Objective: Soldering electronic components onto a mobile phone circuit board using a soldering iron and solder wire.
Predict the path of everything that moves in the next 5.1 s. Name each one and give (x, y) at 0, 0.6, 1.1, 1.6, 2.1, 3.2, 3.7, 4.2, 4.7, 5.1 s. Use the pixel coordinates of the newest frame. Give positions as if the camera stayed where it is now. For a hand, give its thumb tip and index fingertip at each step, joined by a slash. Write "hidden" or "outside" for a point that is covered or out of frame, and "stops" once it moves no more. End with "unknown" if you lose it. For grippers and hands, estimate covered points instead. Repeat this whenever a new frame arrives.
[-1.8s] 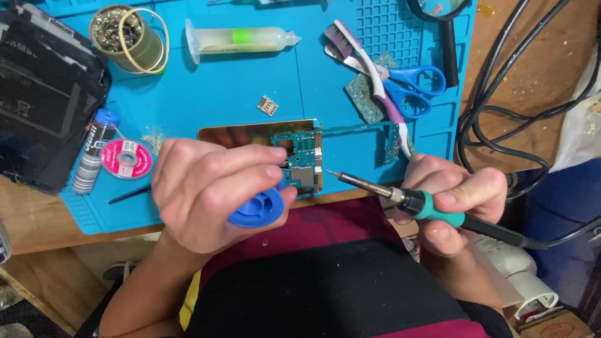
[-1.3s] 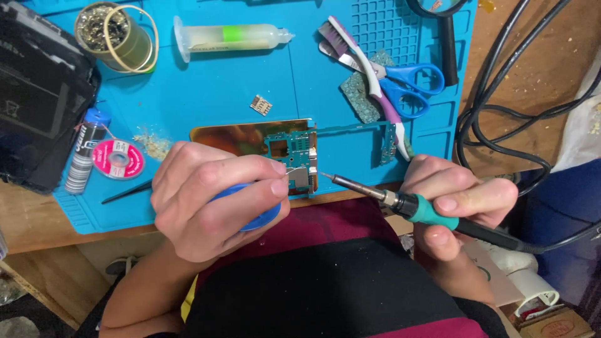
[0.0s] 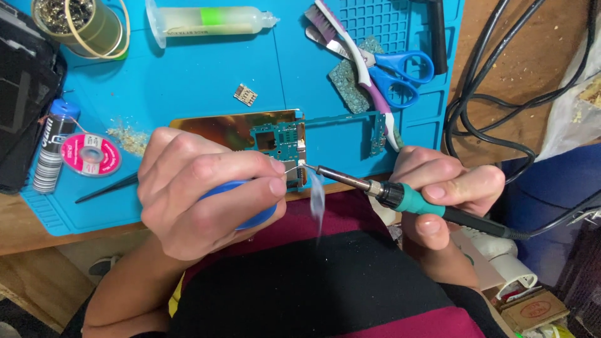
soldering iron with teal grip: (408, 199) (416, 204) (417, 204) (416, 203) (434, 187) (383, 184) (382, 184) (379, 183) (375, 182) (371, 182)
blue solder wire spool: (239, 203) (251, 207) (260, 210) (263, 208) (186, 230) (168, 216) (167, 214) (168, 212) (169, 207) (172, 206)
left hand: (290, 198)/(280, 179) (282, 152)/(288, 183) (302, 163)/(294, 185) (304, 159)/(298, 185) (218, 176)/(215, 206) (213, 193)/(207, 193) (219, 199)/(210, 200) (221, 202)/(212, 202) (221, 192)/(214, 196) (224, 195)/(216, 194)
right hand: (425, 217)/(439, 195) (432, 222)/(448, 201) (430, 220)/(442, 198) (429, 218)/(443, 198) (448, 229)/(468, 189) (390, 198)/(405, 185) (390, 198)/(408, 184) (386, 200)/(406, 186) (381, 197)/(402, 187) (378, 198)/(397, 185)

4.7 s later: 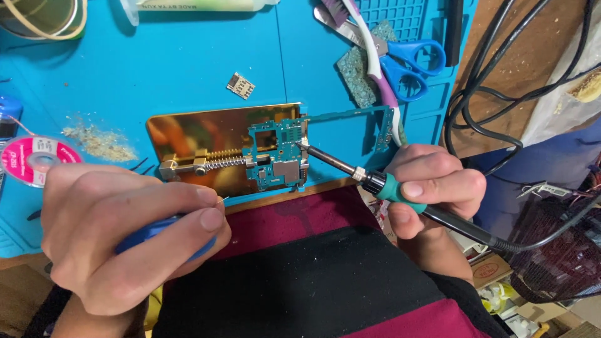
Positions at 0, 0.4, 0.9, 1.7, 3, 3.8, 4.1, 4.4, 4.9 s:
soldering iron with teal grip: (391, 188) (387, 188) (381, 189) (389, 188) (406, 205) (407, 205) (408, 194) (389, 190) (382, 190)
blue solder wire spool: (169, 237) (171, 234) (171, 234) (177, 231) (239, 215) (240, 215) (182, 233) (166, 237) (175, 228)
left hand: (229, 212)/(222, 218) (231, 214)/(223, 215) (233, 222)/(225, 218) (235, 211)/(228, 216) (289, 218)/(278, 185) (288, 254)/(285, 184) (236, 186)/(224, 200) (211, 190)/(205, 199) (237, 225)/(217, 193)
right hand: (398, 204)/(420, 194) (396, 206)/(416, 192) (390, 204)/(410, 193) (398, 200)/(420, 192) (422, 221)/(435, 200) (426, 224)/(439, 200) (418, 210)/(438, 195) (397, 206)/(418, 192) (390, 208)/(411, 191)

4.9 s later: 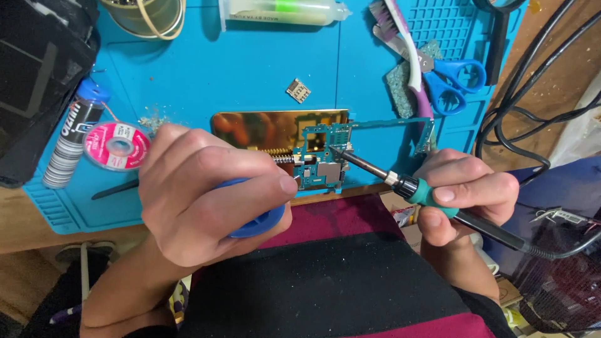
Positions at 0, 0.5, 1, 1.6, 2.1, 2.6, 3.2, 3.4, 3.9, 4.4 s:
soldering iron with teal grip: (423, 193) (424, 193) (424, 192) (447, 196) (453, 208) (452, 209) (453, 209) (453, 209) (462, 187) (422, 186)
blue solder wire spool: (249, 208) (252, 206) (255, 205) (269, 205) (310, 203) (308, 204) (312, 205) (315, 205) (268, 208) (247, 199)
left hand: (301, 211)/(288, 180) (299, 209)/(294, 179) (302, 208)/(297, 178) (317, 212)/(310, 179) (361, 201)/(352, 177) (355, 200)/(353, 178) (355, 215)/(354, 185) (359, 215)/(356, 183) (317, 192)/(308, 185) (302, 183)/(292, 180)
right hand: (430, 211)/(451, 196) (431, 210)/(454, 198) (433, 210)/(454, 198) (457, 210)/(479, 199) (467, 226)/(485, 207) (468, 224)/(484, 206) (469, 226)/(485, 207) (469, 225)/(483, 208) (471, 201)/(496, 189) (430, 205)/(454, 192)

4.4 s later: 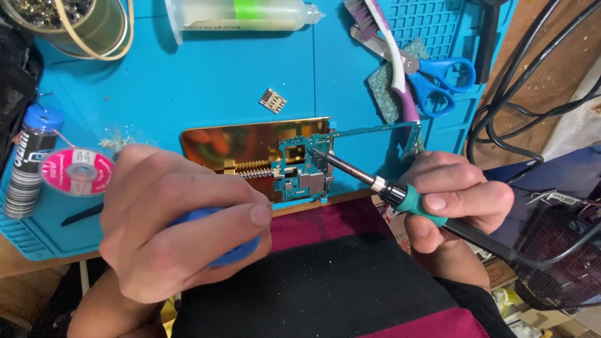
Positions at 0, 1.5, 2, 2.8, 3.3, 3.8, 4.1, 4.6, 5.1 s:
soldering iron with teal grip: (410, 200) (420, 208) (414, 196) (410, 193) (416, 192) (414, 193) (418, 193) (420, 193) (428, 195)
blue solder wire spool: (216, 237) (234, 229) (225, 227) (226, 223) stops
left hand: (278, 211)/(264, 212) (280, 216)/(276, 209) (285, 202)/(278, 192) (290, 196)/(281, 188) (291, 195)/(282, 186) (286, 194)/(281, 188) (288, 191)/(280, 184) (289, 189)/(280, 187) (292, 193)/(282, 188)
right hand: (418, 220)/(443, 206) (427, 224)/(452, 212) (420, 216)/(443, 203) (415, 210)/(438, 198) (421, 210)/(446, 198) (420, 214)/(445, 199) (421, 211)/(447, 199) (423, 211)/(448, 200) (434, 210)/(459, 200)

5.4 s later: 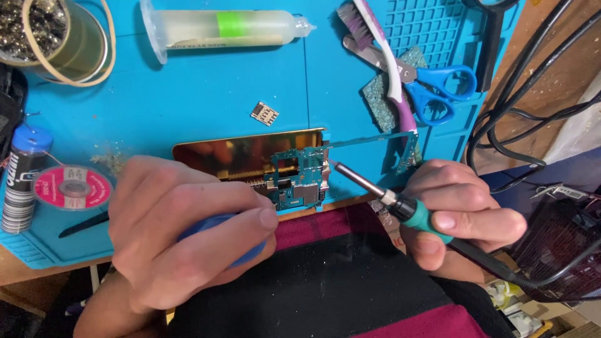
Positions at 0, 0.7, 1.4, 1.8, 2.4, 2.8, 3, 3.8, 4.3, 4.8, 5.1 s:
soldering iron with teal grip: (420, 216) (478, 225) (507, 269) (518, 277) (485, 284) (480, 292) (495, 273) outside (481, 325) (561, 161) (549, 135)
blue solder wire spool: (222, 239) (225, 240) (190, 144) (194, 140) stops
pink desoldering wick spool: (73, 188) (73, 188) (73, 188) (73, 188) (73, 188) (73, 188) (80, 193) (198, 245) (279, 280) (295, 269) (291, 259)
left hand: (280, 215)/(271, 216) (281, 238)/(266, 232) (214, 174)/(163, 165) outside/(193, 266) unknown
right hand: (427, 235)/(452, 224) (495, 269)/(507, 233) (524, 312)/(532, 264) (526, 310)/(532, 281) (472, 294)/(510, 290) outside/(503, 284) (496, 330)/(515, 270) outside (376, 314)/outside (504, 131)/(518, 190) (502, 147)/(497, 161)

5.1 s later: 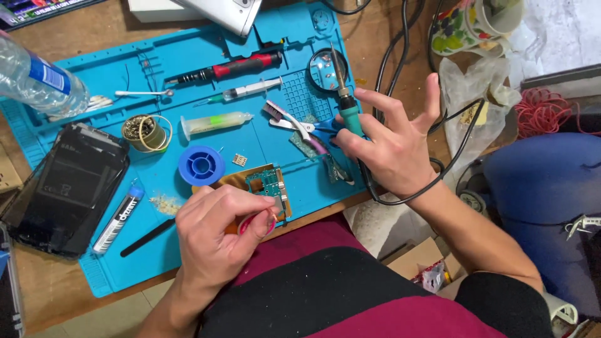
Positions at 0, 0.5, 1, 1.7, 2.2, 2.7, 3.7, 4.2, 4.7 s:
soldering iron with teal grip: (350, 117) (344, 119) (352, 115) (379, 99) (395, 81) (379, 73) (401, 82) (332, 141) (328, 141)
pink desoldering wick spool: (257, 223) (252, 229) (218, 234) (196, 234) (220, 227) (248, 221) (226, 172) (199, 205) (196, 204)
blue-handled scissors: (315, 128) (315, 129) (323, 126) (343, 108) (348, 94) (330, 90) (342, 113) (310, 183) (309, 185)
purple and white toothbrush: (306, 137) (306, 137) (306, 137) (327, 120) (334, 107) (309, 89) (240, 109) stops
left hand: (271, 211)/(271, 205) (263, 215)/(267, 207) (227, 202)/(238, 208) (212, 193)/(230, 207) (226, 199)/(237, 205) (264, 192)/(264, 207) (209, 145)/(218, 151) (237, 186)/(246, 202) (237, 187)/(246, 202)
right hand: (335, 128)/(342, 137) (342, 121)/(339, 134) (345, 126)/(341, 134) (360, 115)/(365, 118) (374, 85)/(366, 96) (363, 77)/(349, 95) (356, 130)/(384, 109) (321, 201)/(338, 165) (319, 205)/(334, 165)

